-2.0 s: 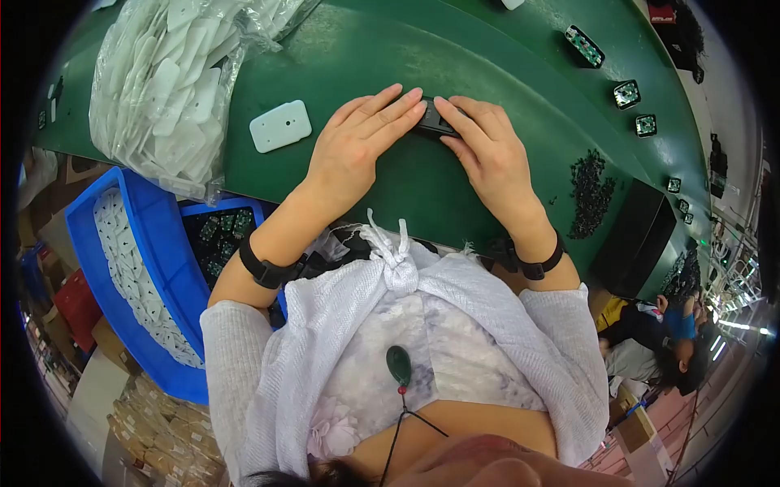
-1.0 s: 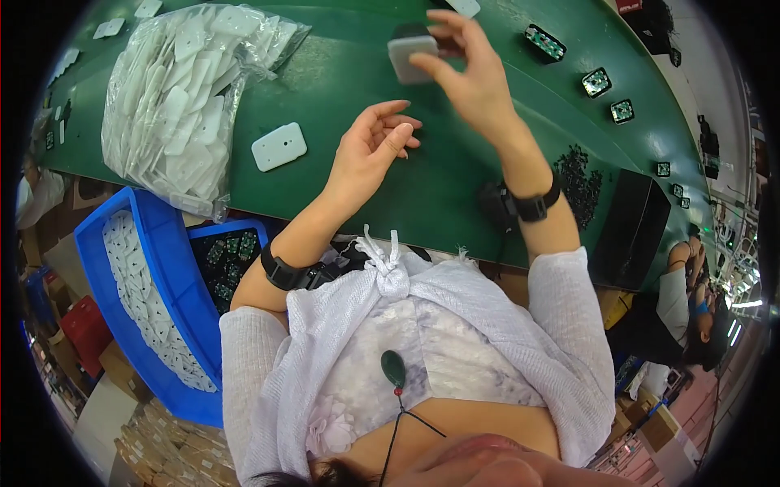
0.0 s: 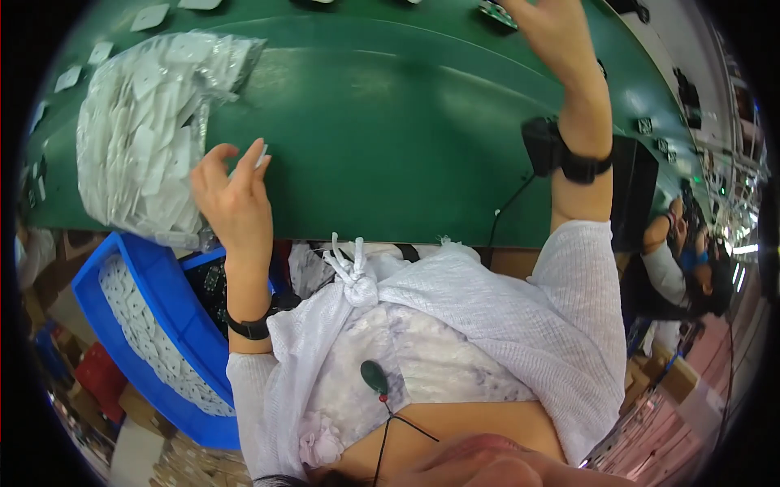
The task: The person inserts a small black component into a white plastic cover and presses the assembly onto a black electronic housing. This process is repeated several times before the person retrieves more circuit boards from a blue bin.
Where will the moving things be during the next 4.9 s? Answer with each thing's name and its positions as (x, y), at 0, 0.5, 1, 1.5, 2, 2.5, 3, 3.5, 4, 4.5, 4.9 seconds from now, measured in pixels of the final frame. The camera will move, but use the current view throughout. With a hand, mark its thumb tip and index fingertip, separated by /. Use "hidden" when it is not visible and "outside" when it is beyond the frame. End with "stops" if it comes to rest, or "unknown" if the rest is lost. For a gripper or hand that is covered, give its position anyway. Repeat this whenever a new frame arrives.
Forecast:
white plastic cover: (260, 156) (351, 140) (403, 156) (398, 152) (388, 135) (389, 132) (390, 144) (367, 116) (353, 116) (382, 116) (381, 122)
black housing with circuit board: (496, 13) (496, 13) (496, 13) (496, 13) (496, 13) (496, 13) (496, 13) (496, 13) (465, 42) (448, 101) (374, 121)
small black component: hidden hidden (510, 165) (399, 150) (383, 139) (383, 143) (383, 147) (357, 112) (350, 112) (390, 115) hidden
left hand: (257, 160)/(257, 141) (329, 137)/(329, 132) (384, 154)/(394, 146) (391, 155)/(394, 146) (378, 145)/(378, 133) (382, 151)/(383, 146) (378, 149)/(379, 146) (337, 108)/(339, 99) (364, 131)/(333, 76) (355, 128)/(373, 85) (338, 138)/(369, 103)
right hand: outside (535, 175)/(535, 162) (511, 164)/(516, 156) (410, 153)/(409, 132) (398, 146)/(406, 142) (394, 146)/(403, 146) (394, 150)/(411, 129) (439, 49)/(447, 34) (462, 46)/(469, 32) (466, 121)/(467, 89) (412, 128)/(393, 101)

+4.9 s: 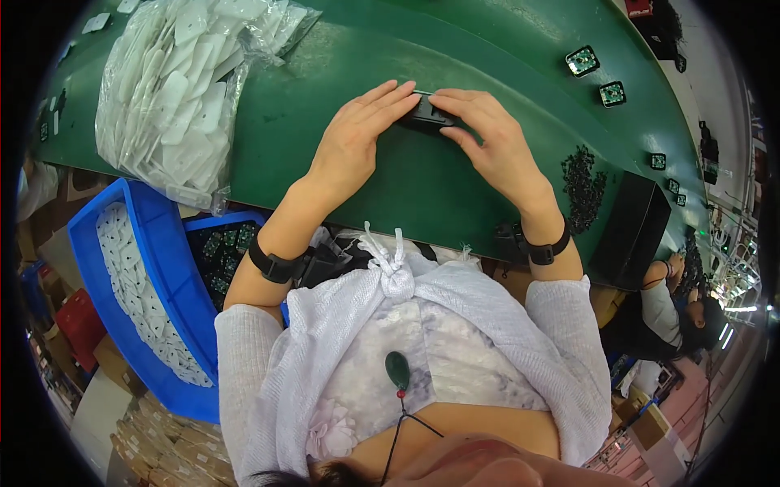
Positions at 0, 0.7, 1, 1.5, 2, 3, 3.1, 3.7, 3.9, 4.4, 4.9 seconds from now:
white plastic cover: (424, 117) (433, 119) (438, 120) (443, 109) (510, 18) (513, 5) stops
black housing with circuit board: (425, 112) (428, 106) (438, 100) (436, 93) (508, 8) (502, 2) (501, 2) (500, 1) (500, 1) hidden hidden
white plastic cover: hidden hidden hidden hidden hidden (323, 94) (333, 94) (379, 92) (372, 97) (436, 108) (438, 131)
white plastic cover: hidden hidden hidden hidden hidden (298, 110) (302, 108) (297, 99) (307, 103) (331, 115) (355, 127)
white plastic cover: hidden hidden hidden hidden hidden (221, 113) (224, 114) (292, 95) stops
white plastic cover: hidden hidden hidden hidden hidden hidden hidden (281, 110) (288, 114) (303, 124) (303, 124)
left hand: (375, 125)/(414, 96) (379, 124)/(413, 94) (410, 118)/(416, 81) (424, 121)/(423, 113) (212, 63)/(199, 53) (316, 125)/(298, 92) (322, 126)/(306, 95) (375, 99)/(383, 61) (361, 100)/(385, 65) (427, 111)/(431, 100) (434, 131)/(439, 107)
right hand: (451, 129)/(438, 99) (452, 128)/(430, 98) (457, 100)/(455, 70) (443, 103)/(452, 74) (511, 12)/outside outside outside (537, 3)/outside (582, 54)/(581, 37) (591, 148)/(595, 143) (570, 133)/(573, 130)

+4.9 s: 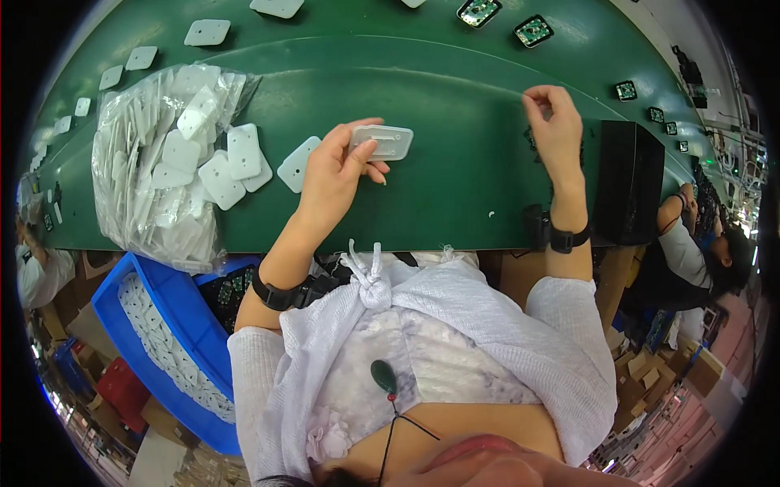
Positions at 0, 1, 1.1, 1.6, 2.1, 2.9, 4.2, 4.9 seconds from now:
black housing with circuit board: (479, 11) (479, 11) (479, 11) (479, 11) (479, 11) (450, 9) (400, 138) (401, 136)
small black component: hidden (376, 143) (377, 145) (371, 149) (377, 140) (384, 128) hidden hidden
left hand: (375, 144)/(375, 119) (371, 150)/(369, 136) (374, 153)/(373, 143) (371, 151)/(371, 151) (378, 151)/(381, 150) (377, 110)/(379, 103) (356, 155)/(393, 124) (373, 165)/(393, 125)
right hand: (523, 100)/(527, 96) (391, 149)/(395, 147) (390, 148)/(394, 146) (378, 150)/(386, 147) (391, 153)/(405, 135) outside (423, 153)/(407, 126) (424, 148)/(406, 124)

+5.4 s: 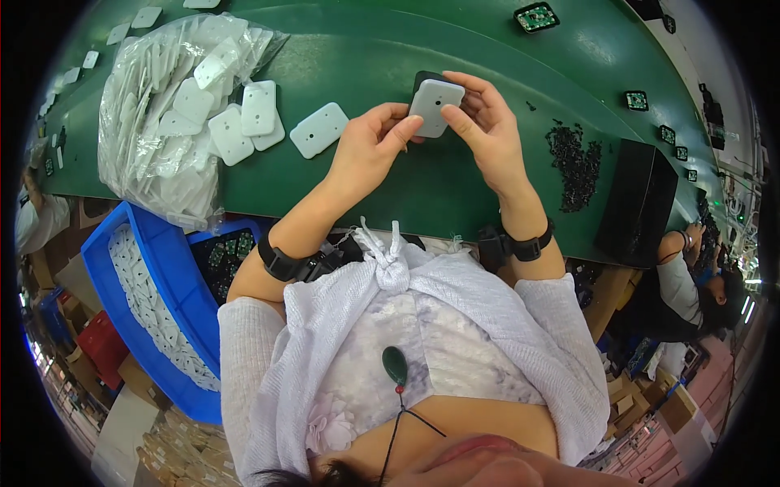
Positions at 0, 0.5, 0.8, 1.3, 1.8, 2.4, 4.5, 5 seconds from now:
black housing with circuit board: (430, 94) (440, 37) outside outside hidden hidden hidden hidden
black housing with circuit board: (536, 17) (536, 17) (536, 17) (536, 17) (536, 17) (536, 17) (498, 1) (491, 17)
white plastic cover: (435, 108) (445, 49) outside outside outside outside outside hidden
white plastic cover: (318, 130) (318, 130) (328, 126) (329, 125) (387, 134) (423, 135) (393, 113) (395, 114)
small black component: hidden hidden hidden hidden hidden (430, 121) (390, 106) (394, 107)
left hand: (418, 118)/(414, 111) (403, 120)/(396, 92) (345, 152)/(334, 112) (322, 158)/(327, 117) (371, 127)/(376, 122) (419, 133)/(423, 117) (380, 85)/(382, 85) (417, 140)/(387, 89)
right hand: (444, 109)/(446, 76) (449, 44)/(453, 19) outside outside (530, 103)/(535, 95) (441, 120)/(440, 112) outside (514, 29)/(524, 17)

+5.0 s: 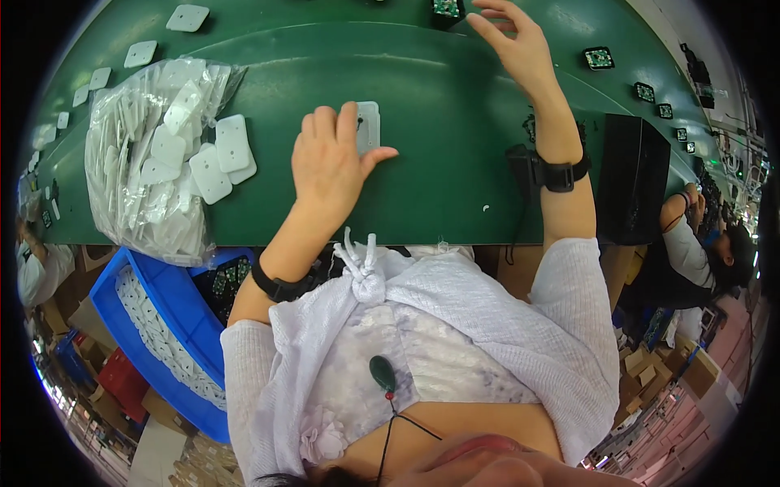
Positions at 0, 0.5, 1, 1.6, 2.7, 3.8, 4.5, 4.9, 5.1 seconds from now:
black housing with circuit board: (447, 11) outside (487, 106) (399, 142) (393, 116) outside outside stops
white plastic cover: (363, 129) (378, 121) (398, 141) (376, 141) (404, 130) outside outside stops
white plastic cover: (232, 142) (232, 142) (232, 142) (232, 142) (232, 142) (238, 140) (238, 140) (358, 126) (415, 116)
small black component: (361, 122) (379, 117) (404, 139) hidden hidden hidden hidden hidden hidden
left hand: (390, 151)/(351, 105) (376, 147)/(367, 110) (387, 159)/(394, 119) (358, 151)/(367, 113) (390, 142)/(382, 133) (243, 176)/(241, 136) (243, 150)/(239, 129) (335, 114)/(339, 110) (408, 111)/(407, 84)
right hand: (472, 20)/(482, 4) (442, 6)/outside (501, 97)/(503, 77) (428, 153)/(411, 124) (411, 136)/(406, 94) outside (534, 109)/(538, 102) (522, 97)/(524, 90) (481, 96)/(479, 87)

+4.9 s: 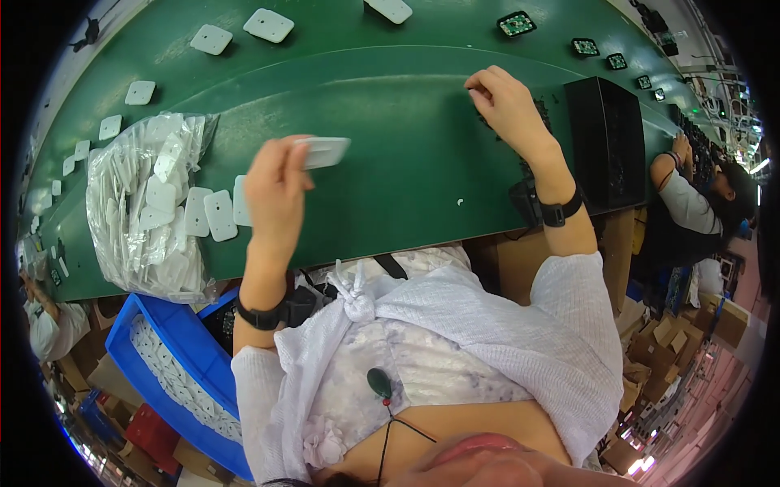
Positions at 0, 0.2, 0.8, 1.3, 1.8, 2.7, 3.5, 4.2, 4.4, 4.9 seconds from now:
black housing with circuit board: (516, 24) (516, 24) (516, 24) (516, 24) (516, 24) (516, 24) (433, 118) (349, 167) (350, 163) (378, 158)
white plastic cover: (321, 152) (370, 132) (370, 134) (370, 112) (374, 113) (344, 116) (342, 136) hidden hidden hidden
small black component: hidden (411, 97) (368, 124) (369, 120) (370, 124) (334, 112) hidden hidden hidden hidden
left hand: (298, 145)/(302, 141) (363, 129)/(357, 105) (359, 128)/(366, 120) (362, 129)/(365, 121) (368, 128)/(368, 125) (321, 113)/(323, 101) (356, 157)/(336, 123) (322, 170)/(337, 133) (319, 169)/(343, 138) (322, 152)/(324, 123)
right hand: (473, 91)/(473, 84) (422, 97)/(418, 90) (377, 128)/(378, 123) (382, 127)/(385, 126) (374, 125)/(380, 126) (388, 75)/(411, 58) (402, 113)/(410, 81) (377, 156)/(363, 130) (373, 158)/(359, 133) (342, 146)/(338, 117)

